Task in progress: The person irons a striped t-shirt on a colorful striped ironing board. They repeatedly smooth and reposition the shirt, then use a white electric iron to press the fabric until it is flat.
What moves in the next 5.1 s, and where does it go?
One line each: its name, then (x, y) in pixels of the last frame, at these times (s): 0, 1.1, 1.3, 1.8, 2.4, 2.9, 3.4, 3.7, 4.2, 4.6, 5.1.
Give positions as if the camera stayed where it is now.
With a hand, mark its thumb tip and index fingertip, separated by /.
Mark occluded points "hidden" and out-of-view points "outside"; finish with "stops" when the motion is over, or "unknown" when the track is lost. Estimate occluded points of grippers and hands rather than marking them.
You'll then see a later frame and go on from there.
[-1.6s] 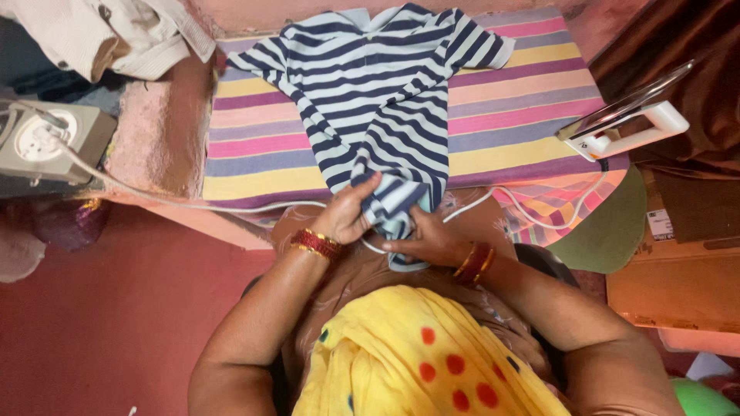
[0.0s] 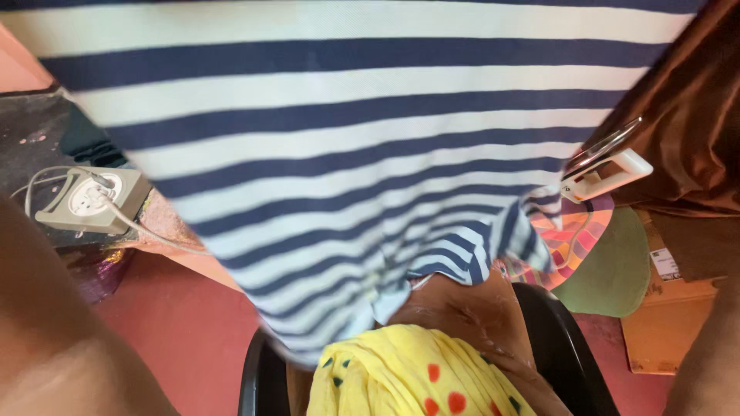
navy and light blue striped t-shirt: (364, 144) outside (379, 47) (383, 127) (387, 120) (368, 103) (377, 144) (377, 144) (381, 156) (376, 161) (392, 162)
left hand: (158, 67)/(176, 71) outside (222, 56)/(227, 57) (348, 147)/(342, 160) (361, 116)/(352, 124) (284, 125)/(289, 127) (269, 150)/(261, 136) (275, 123)/(269, 98) (268, 121)/(259, 116) (259, 109)/(257, 104) (279, 112)/(267, 103)

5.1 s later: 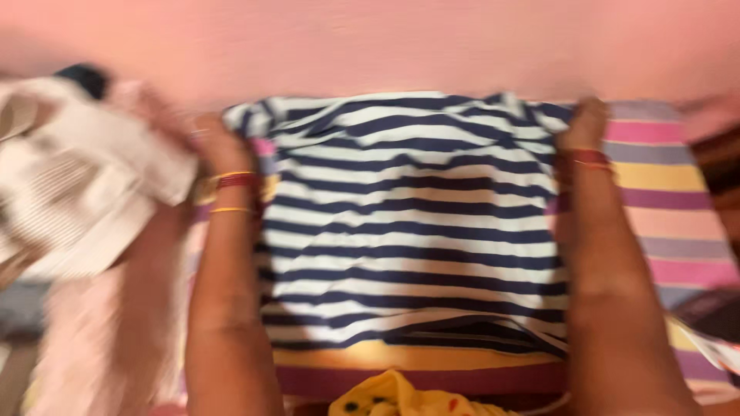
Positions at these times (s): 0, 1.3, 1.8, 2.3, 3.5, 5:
navy and light blue striped t-shirt: (410, 214) (406, 167) (406, 167) (391, 171) (387, 188) (429, 176)
left hand: (233, 124)/(210, 112) (248, 196)/(231, 175) (250, 282)/(226, 264) (235, 290)/(217, 289) (225, 323)/(212, 317) (258, 321)/(233, 324)
right hand: (553, 116)/(576, 98) (553, 169)/(577, 138) (585, 270)/(584, 242) (559, 267)/(580, 259) (591, 281)/(604, 277) (612, 285)/(629, 282)

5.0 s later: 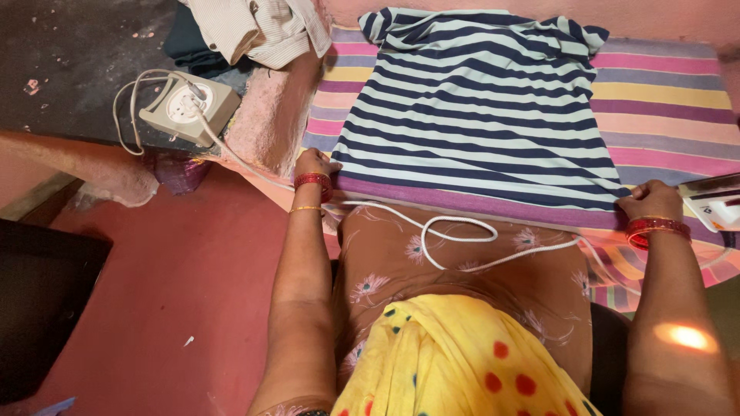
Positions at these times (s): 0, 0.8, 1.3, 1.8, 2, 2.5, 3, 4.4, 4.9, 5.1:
navy and light blue striped t-shirt: (480, 104) (479, 104) (470, 101) (497, 12) (493, 36) (468, 117) (460, 112) (463, 98) (465, 91) (482, 32)
left hand: (340, 168)/(325, 165) (339, 163)/(327, 160) (314, 116)/(320, 124) outside outside (329, 139)/(325, 139) (369, 83)/(356, 83) (319, 145)/(307, 140) (318, 114)/(321, 109) outside
right hand: (620, 202)/(636, 202) (620, 197)/(635, 195) (664, 144)/(656, 146) outside outside (646, 162)/(639, 152) (581, 87)/(583, 90) (622, 178)/(618, 171) (641, 133)/(636, 124) outside

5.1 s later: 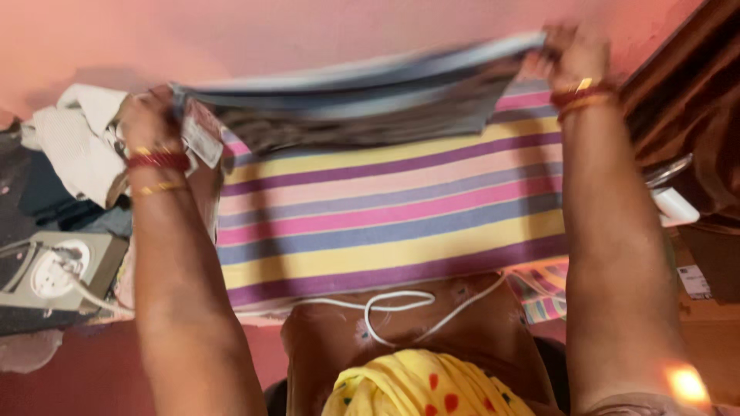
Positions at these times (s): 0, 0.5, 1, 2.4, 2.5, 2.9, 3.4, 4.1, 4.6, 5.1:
navy and light blue striped t-shirt: (364, 104) (372, 101) (373, 155) (375, 169) (376, 170) (374, 164) (366, 165) stops
left hand: (177, 112)/(179, 102) (161, 118)/(152, 117) (247, 233)/(248, 229) (343, 243)/(345, 235) (342, 242)/(346, 235) (333, 239)/(337, 230) (335, 246)/(337, 237) (341, 244)/(337, 242) (339, 246)/(339, 244) (330, 260)/(335, 253)
right hand: (554, 30)/(556, 26) (569, 71)/(571, 68) (519, 190)/(515, 194) (450, 233)/(447, 225) (444, 237)/(441, 226) (394, 247)/(401, 229) (392, 229)/(383, 229) (411, 219)/(415, 219) (500, 216)/(503, 216) (516, 225)/(517, 224)

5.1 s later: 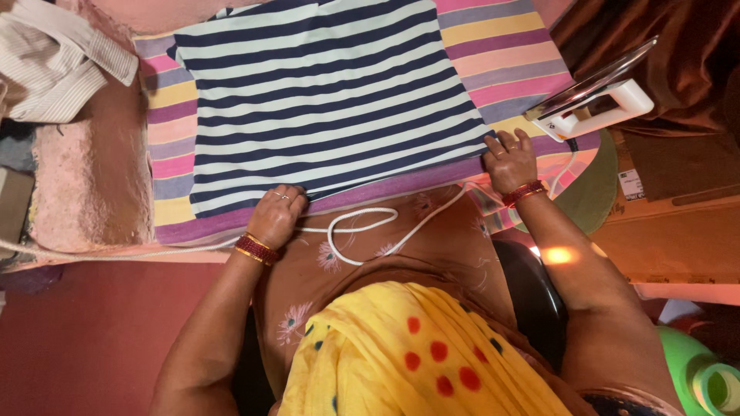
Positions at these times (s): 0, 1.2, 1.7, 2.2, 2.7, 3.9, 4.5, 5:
navy and light blue striped t-shirt: (330, 98) (346, 100) (340, 96) (341, 108) (325, 111) (346, 106) stops
left hand: (297, 206)/(301, 199) (210, 191)/(189, 199) (211, 201)/(196, 200) (202, 207)/(183, 202) (251, 203)/(240, 180) (218, 155)/(204, 146) (218, 124)/(209, 126) (215, 99)/(205, 98)
right hand: (490, 159)/(491, 158) (492, 148)/(485, 134) (483, 154)/(475, 140) (500, 146)/(498, 131) (491, 154)/(502, 155) (443, 130)/(453, 106) stops

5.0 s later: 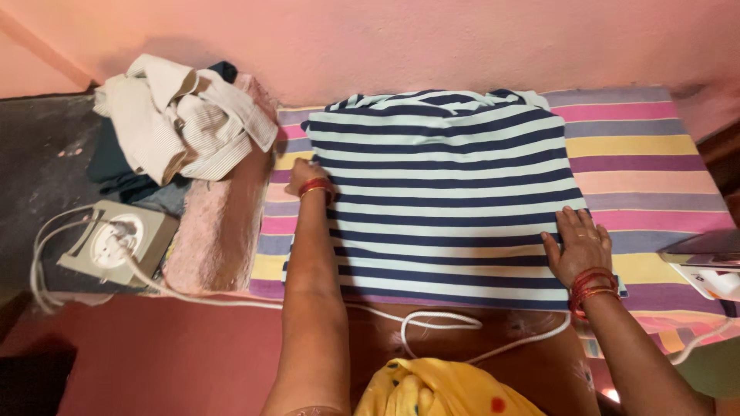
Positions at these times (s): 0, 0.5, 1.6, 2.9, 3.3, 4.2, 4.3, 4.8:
navy and light blue striped t-shirt: (445, 194) (431, 205) (427, 217) (425, 209) (439, 203) (432, 201) (428, 202) (434, 188)
left hand: (318, 166)/(309, 164) (325, 155)/(309, 151) (307, 146)/(303, 150) (326, 140)/(315, 143) (366, 159)/(360, 137) (338, 176)/(312, 159) (332, 187)/(304, 169) (311, 219)/(288, 202)
right hand: (546, 235)/(561, 212) (530, 207)/(554, 183) (558, 132)/(560, 138) (543, 126)/(554, 127) (502, 164)/(502, 141) (516, 170)/(542, 147) (524, 180)/(551, 157) (550, 213)/(581, 189)

